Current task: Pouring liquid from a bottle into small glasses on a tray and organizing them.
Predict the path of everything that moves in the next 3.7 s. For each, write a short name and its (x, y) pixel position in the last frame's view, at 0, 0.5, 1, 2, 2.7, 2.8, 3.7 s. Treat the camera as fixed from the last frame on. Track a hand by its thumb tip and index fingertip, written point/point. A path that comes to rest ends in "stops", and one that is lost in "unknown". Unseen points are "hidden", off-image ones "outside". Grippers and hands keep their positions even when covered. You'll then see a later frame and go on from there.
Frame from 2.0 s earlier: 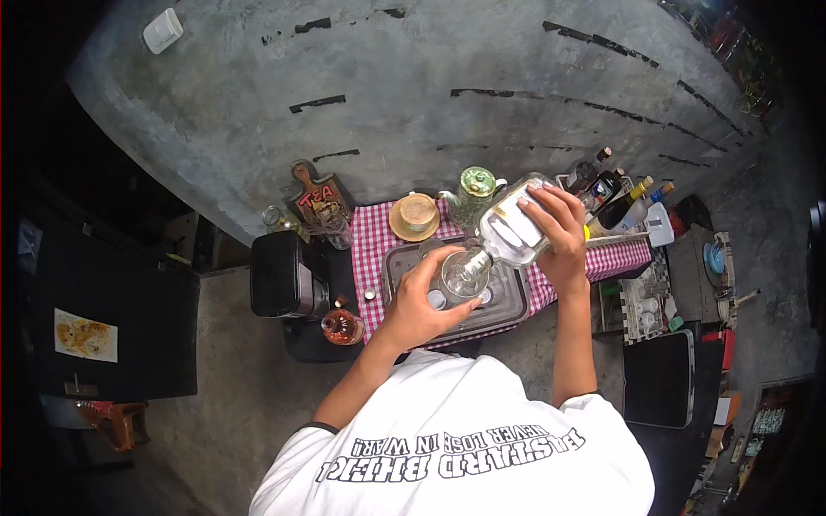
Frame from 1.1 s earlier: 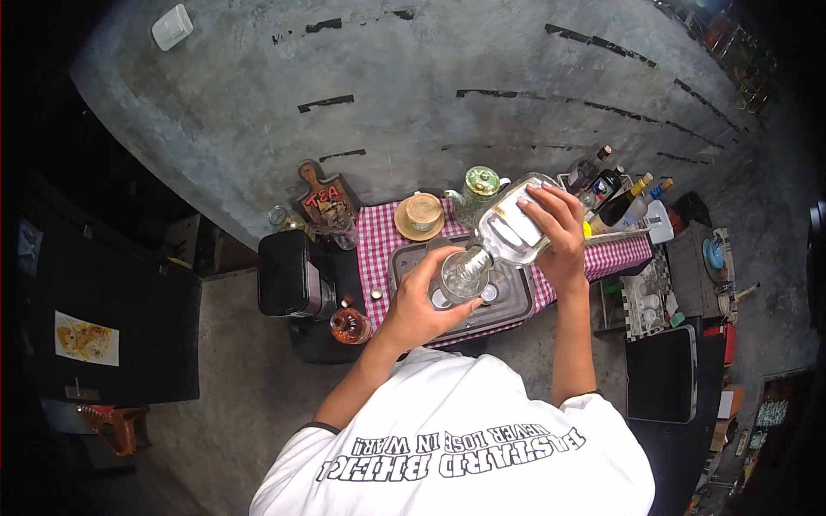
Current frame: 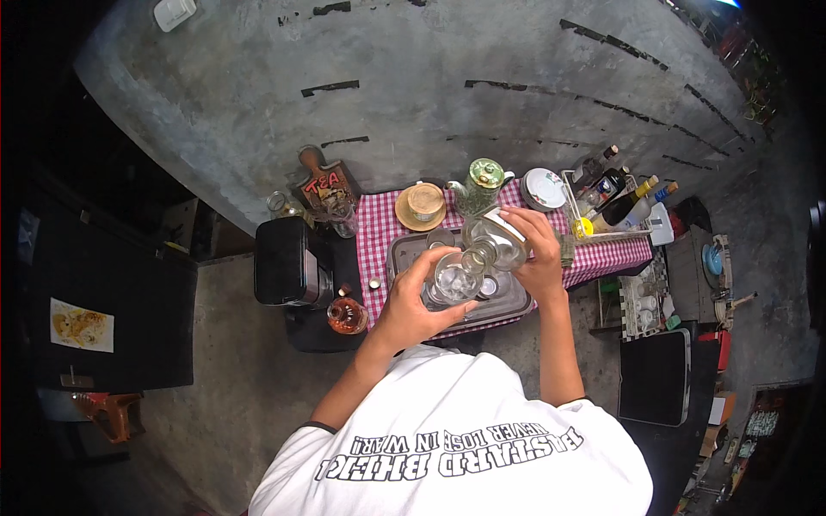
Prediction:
clear glass bottle with white label: (496, 241) (474, 275) (435, 298) (383, 274) (365, 253) (364, 250) (367, 260)
small clear drinking glass: (453, 280) (424, 292) (392, 306) (317, 290) (310, 271) stops
left hand: (472, 305)/(458, 252) (439, 315)/(422, 269) (406, 325)/(390, 285) (332, 304)/(312, 272) (325, 284)/(303, 256) stops
right hand: (500, 251)/(503, 214) (472, 289)/(479, 254) (437, 317)/(440, 283) (390, 293)/(396, 269) (371, 271)/(375, 254) (369, 269)/(372, 252) (367, 277)/(372, 256)

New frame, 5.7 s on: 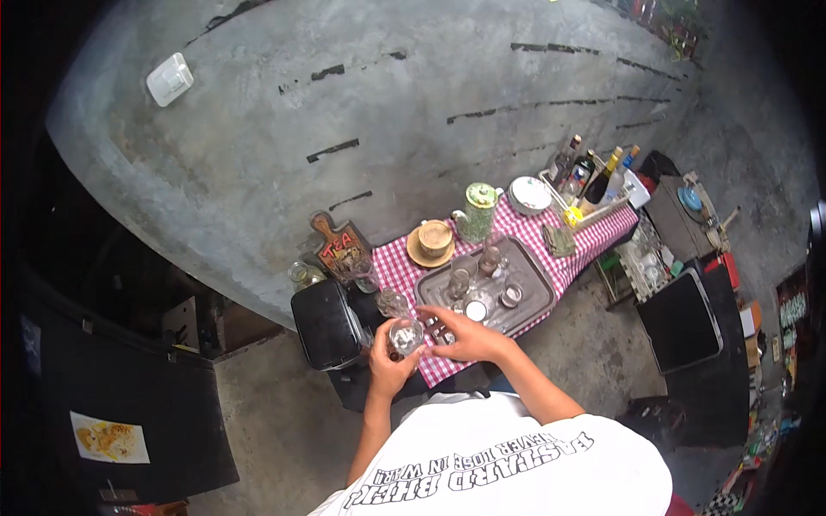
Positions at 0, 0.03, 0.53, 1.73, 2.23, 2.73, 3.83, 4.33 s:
small clear drinking glass: (405, 338) (407, 336) (447, 322) (545, 280) (580, 270) (568, 269) (559, 269) (547, 269)
left hand: (422, 346)/(399, 318) (423, 346)/(399, 318) (463, 332)/(438, 307) (560, 287)/(536, 265) (591, 280)/(573, 257) (579, 278)/(560, 258) (572, 277)/(551, 258) (559, 278)/(538, 259)
right hand: (431, 348)/(421, 304) (430, 350)/(419, 304) (471, 339)/(453, 296) (554, 296)/(546, 259) (585, 286)/(581, 252) (576, 284)/(569, 252) (564, 284)/(560, 252) (552, 282)/(550, 253)

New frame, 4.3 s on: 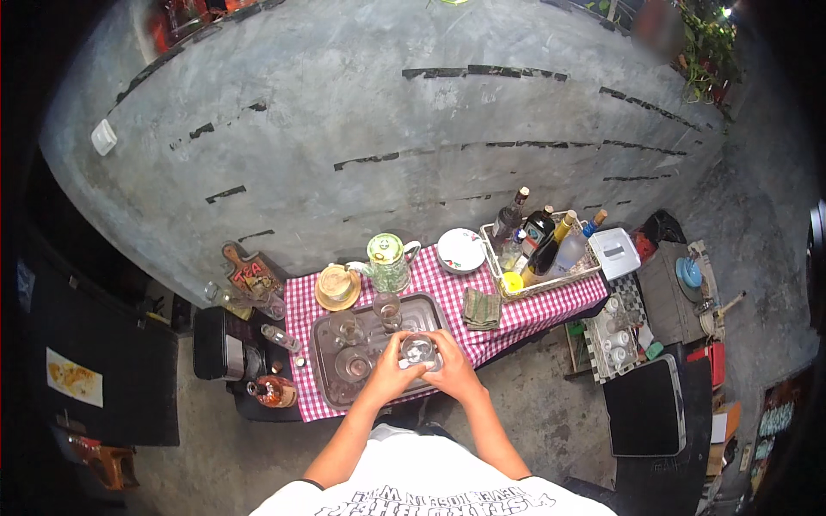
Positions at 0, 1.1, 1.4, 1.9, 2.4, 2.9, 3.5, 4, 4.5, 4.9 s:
left hand: (428, 366)/(413, 337) (401, 378)/(399, 350) (400, 376)/(397, 345) stops

